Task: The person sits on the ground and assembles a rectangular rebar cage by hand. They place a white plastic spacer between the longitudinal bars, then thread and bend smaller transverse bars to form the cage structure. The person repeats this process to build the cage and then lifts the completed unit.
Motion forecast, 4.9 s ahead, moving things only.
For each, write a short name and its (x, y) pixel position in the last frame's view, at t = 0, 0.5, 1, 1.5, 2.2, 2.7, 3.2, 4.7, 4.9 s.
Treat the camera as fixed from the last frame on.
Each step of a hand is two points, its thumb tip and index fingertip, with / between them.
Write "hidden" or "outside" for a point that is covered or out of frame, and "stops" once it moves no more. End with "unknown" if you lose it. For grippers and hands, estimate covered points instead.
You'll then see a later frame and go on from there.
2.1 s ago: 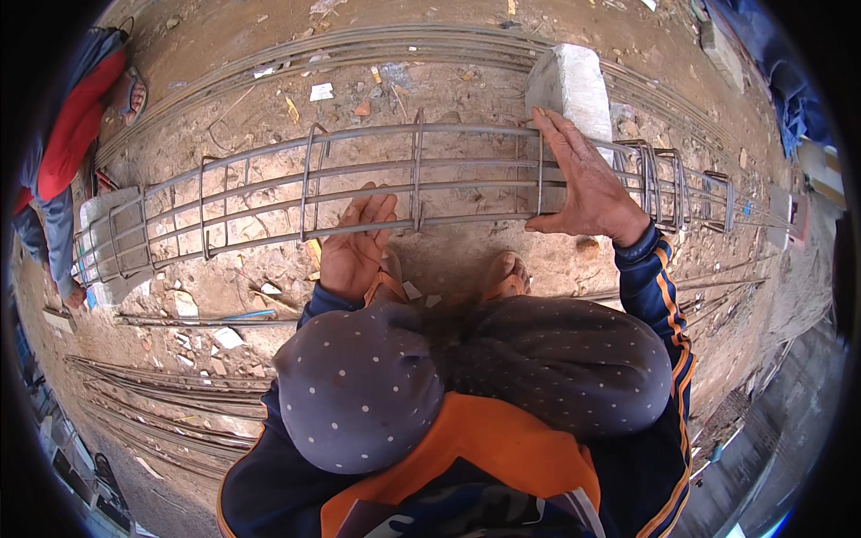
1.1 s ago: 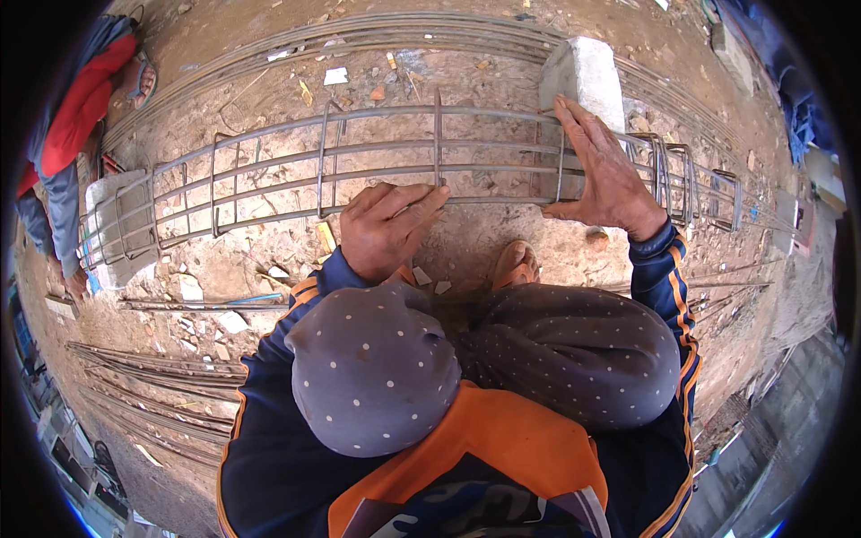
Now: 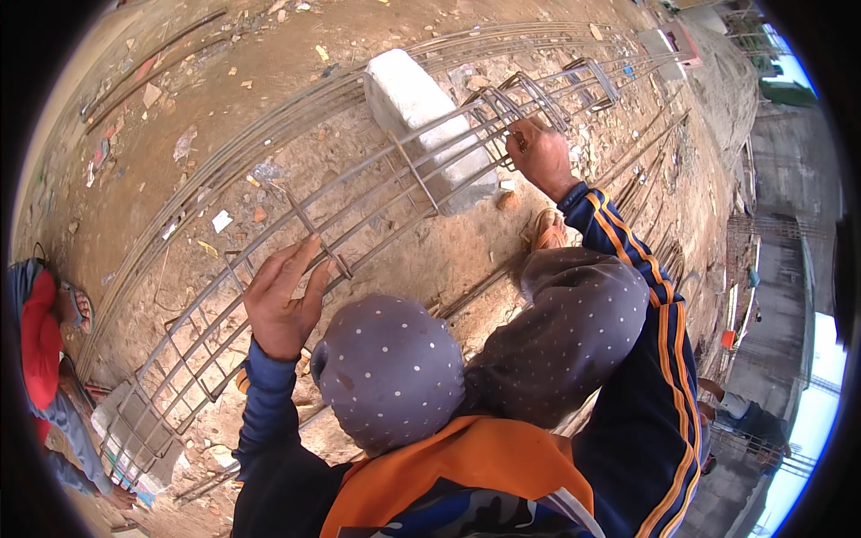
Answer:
rectangular steel stirrup: hidden hidden (507, 122) (510, 115) (535, 102) (541, 100) (535, 104) (544, 104) (533, 105)
bunch of steel stirrups: (534, 105) (534, 105) (553, 100) (602, 90) (602, 90) (602, 90) (602, 90) (578, 94) (575, 95)
left hand: (324, 264)/(313, 237) (425, 197)/(432, 165) (503, 160)/(453, 89) (486, 175)/(456, 100) (499, 159)/(475, 158) (490, 156)/(477, 164) (492, 161)/(471, 164) (557, 136)/(547, 113) (554, 134)/(545, 118)
right hand: (513, 136)/(515, 133) (526, 134)/(525, 124) (516, 135)/(516, 108) (523, 130)/(519, 108) (549, 115)/(546, 99) (551, 116)/(554, 109) (540, 121)/(541, 113) (547, 101)/(552, 81) (549, 100)/(550, 83)

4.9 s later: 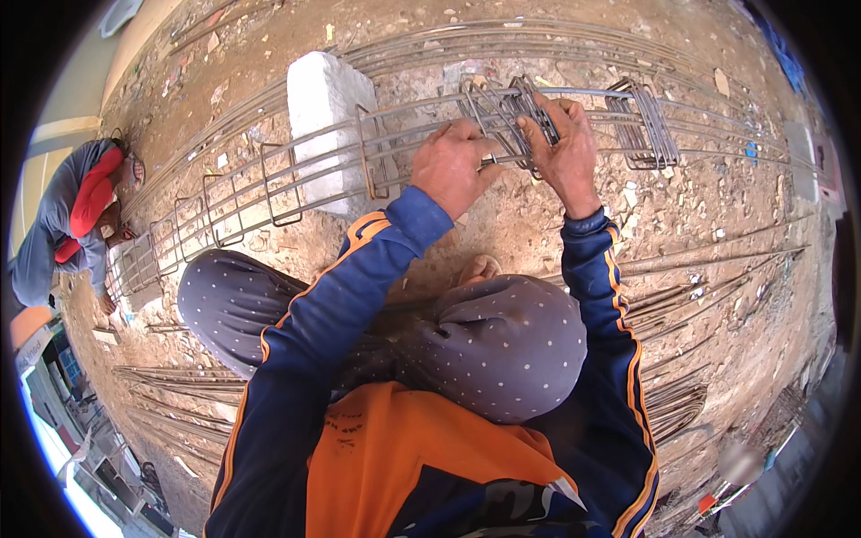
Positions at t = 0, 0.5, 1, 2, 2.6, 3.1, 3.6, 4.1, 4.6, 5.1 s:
rectangular steel stirrup: (482, 124) (500, 119) (502, 137) (502, 137) (502, 137) (502, 137) hidden hidden hidden hidden
bunch of steel stirrups: (530, 118) (603, 121) (616, 125) (607, 123) stops
bunch of steel stirrups: (643, 125) (643, 125) (643, 126) (624, 106) (710, 120) (723, 130) (721, 143) stops
long steel rebar: hidden hidden (739, 157) (739, 157) (739, 157) (739, 157) (739, 157) (739, 157) (739, 157) (769, 180)
left hand: (501, 171)/(497, 145) (518, 161)/(514, 132) (536, 106)/(534, 69) (567, 99)/(563, 86) (560, 107)/(554, 103) (557, 113)/(549, 105) (543, 226)/(508, 204) (698, 230)/(679, 229) (781, 138)/(768, 129) (791, 158)/(783, 148)
right hand: (524, 122)/(538, 97) (597, 112)/(604, 97) (643, 126)/(648, 116) (625, 124)/(629, 101) (708, 132)/(715, 115) (722, 138)/(731, 122) (740, 195)/(745, 187) (792, 270)/(783, 272) (818, 202)/(815, 206) (801, 169)/(800, 177)

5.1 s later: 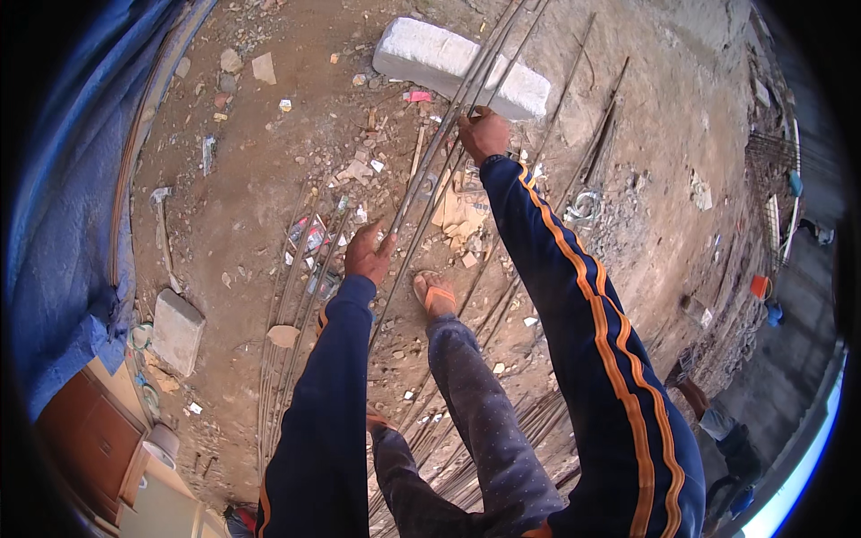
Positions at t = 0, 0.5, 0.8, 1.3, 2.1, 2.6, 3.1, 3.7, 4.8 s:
long steel rebar: (401, 215) (402, 208) (387, 205) (385, 217) (397, 229) (400, 242) stops
long steel rebar: (451, 172) (460, 171) (484, 196) (476, 200) (488, 207) (455, 251) stops
rectangular steel stirrup: hidden hidden hidden hidden hidden hidden hidden (349, 377) (380, 303)
left hand: (394, 238)/(380, 223) (400, 211)/(394, 209) (391, 209)/(386, 207) (403, 229)/(395, 227) (397, 246)/(386, 241) (367, 362)/(350, 356) (361, 415)/(341, 423) (375, 411)/(355, 409) (352, 404)/(352, 408)
right hand: (458, 120)/(477, 112) (478, 120)/(490, 120) (492, 133)/(503, 133) (472, 141)/(472, 142) (480, 140)/(481, 140) (471, 257)/(483, 239) (330, 424)/(308, 418) (343, 406)/(308, 397) (381, 334)/(377, 323)

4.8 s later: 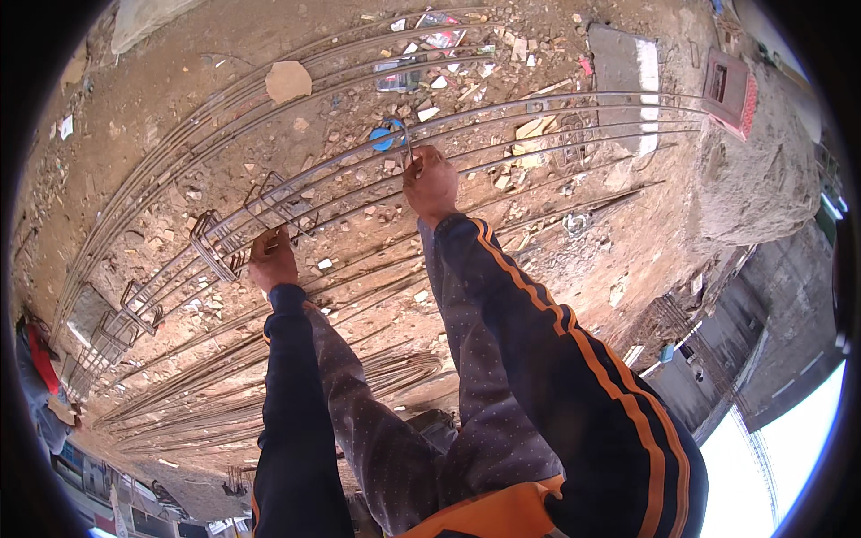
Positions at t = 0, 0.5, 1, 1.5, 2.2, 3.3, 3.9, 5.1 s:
rectangular steel stirrup: (406, 145) (607, 109) (612, 108) (609, 117) (601, 116) stops
rectangular steel stirrup: (280, 208) (272, 214) (284, 200) (426, 154) (547, 121) (566, 119) stops
rectangular steel stirrup: hidden hidden hidden hidden (288, 204) (458, 132) (481, 123) (519, 124)
left hand: (283, 227)/(274, 234) (254, 224)/(245, 222) (281, 205)/(273, 209) (430, 145)/(420, 146) (296, 214)/(278, 216) (446, 159)/(440, 151) (252, 255)/(233, 258) (437, 162)/(431, 162)
right hand: (414, 168)/(420, 155) (613, 122)/(613, 117) (615, 123)/(616, 118) (604, 124)/(608, 116) (560, 134)/(560, 127) (455, 161)/(459, 147) (489, 146)/(494, 135) (527, 135)/(528, 128)

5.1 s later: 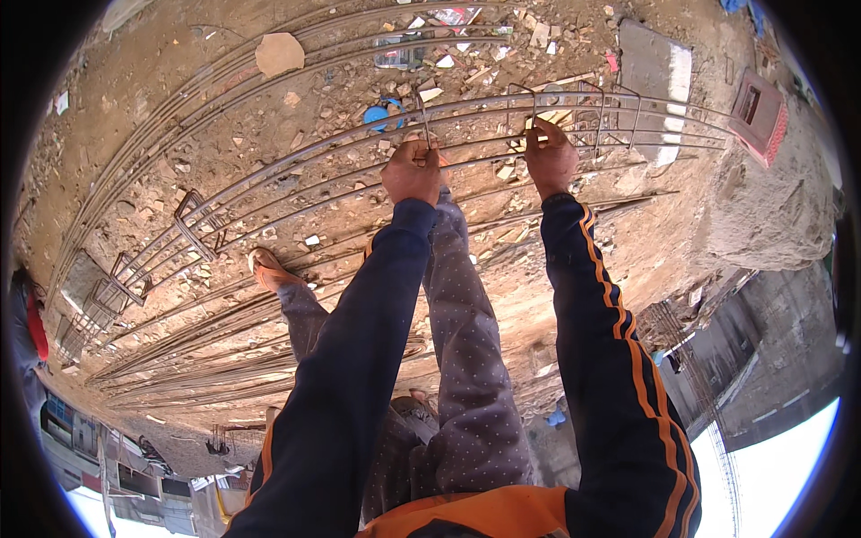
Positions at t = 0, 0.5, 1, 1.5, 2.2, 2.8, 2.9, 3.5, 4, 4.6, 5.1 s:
rectangular steel stirrup: (525, 117) (524, 116) (463, 150) (463, 150) (463, 150) (463, 150) (463, 150) hidden hidden hidden hidden
rectangular steel stirrup: (425, 126) (448, 129) (442, 135) (442, 135) (442, 135) (442, 135) (442, 135) (442, 135) hidden hidden hidden
rectangular steel stirrup: hidden hidden hidden (234, 198) (370, 143) (361, 155) (361, 155) (361, 155) hidden hidden hidden
rectangular steel stirrup: hidden hidden hidden hidden hidden hidden hidden (198, 228) (279, 175) (271, 188) (271, 188)
rectangular steel stirrup: hidden hidden hidden hidden hidden hidden hidden (214, 210) (219, 212) (213, 215) (271, 190)
rectangular steel stirrup: hidden hidden hidden hidden hidden hidden hidden hidden hidden (147, 266) (166, 253)
left hand: (431, 149)/(425, 147) (425, 150)/(416, 146) (210, 237)/(213, 232) (223, 233)/(222, 228) (232, 226)/(224, 225) (273, 206)/(269, 203) (244, 217)/(237, 216) (211, 240)/(209, 237) (150, 274)/(142, 277) (162, 266)/(156, 263) (186, 255)/(181, 249)
right hand: (535, 128)/(537, 119) (527, 129)/(540, 115) (224, 235)/(224, 222) (236, 209)/(244, 200) (369, 157)/(373, 144) (290, 210)/(301, 191) (294, 202)/(304, 188) (209, 239)/(213, 232) (288, 199)/(293, 190) (199, 238)/(208, 223) (263, 203)/(269, 196)

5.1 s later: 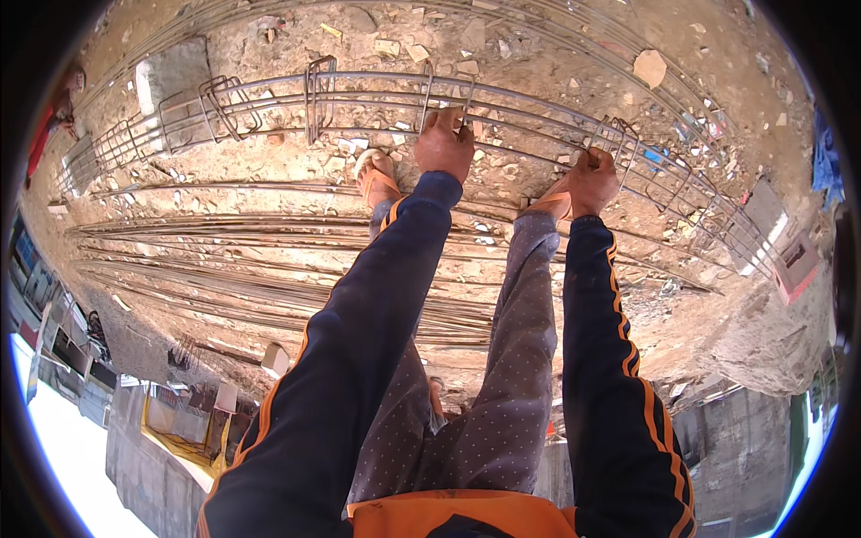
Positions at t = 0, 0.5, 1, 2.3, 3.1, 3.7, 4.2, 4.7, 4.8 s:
rectangular steel stirrup: (465, 108) (506, 115) (538, 123) (529, 129) (529, 129) hidden hidden hidden hidden
rectangular steel stirrup: hidden hidden hidden (380, 90) (458, 107) (525, 110) (607, 149) stops
rectangular steel stirrup: hidden hidden hidden (334, 88) (340, 91) (363, 99) (495, 111) (532, 123) (535, 123)
rectangular steel stirrup: hidden hidden hidden (289, 102) (289, 102) (299, 101) (364, 89) (475, 110) (475, 106)
left hand: (464, 128)/(460, 117) (425, 120)/(410, 109) (365, 111)/(353, 106) (333, 110)/(324, 105) (340, 112)/(334, 109) (314, 106)/(305, 102) (385, 110)/(375, 100) (463, 128)/(456, 116) (488, 135)/(483, 123)
right hand: (585, 153)/(590, 151) (520, 135)/(539, 131) (520, 135)/(537, 130) (376, 92)/(388, 85) (454, 114)/(462, 110) (502, 113)/(513, 113) (503, 117)/(511, 115) (537, 129)/(545, 126) (544, 132)/(550, 127)

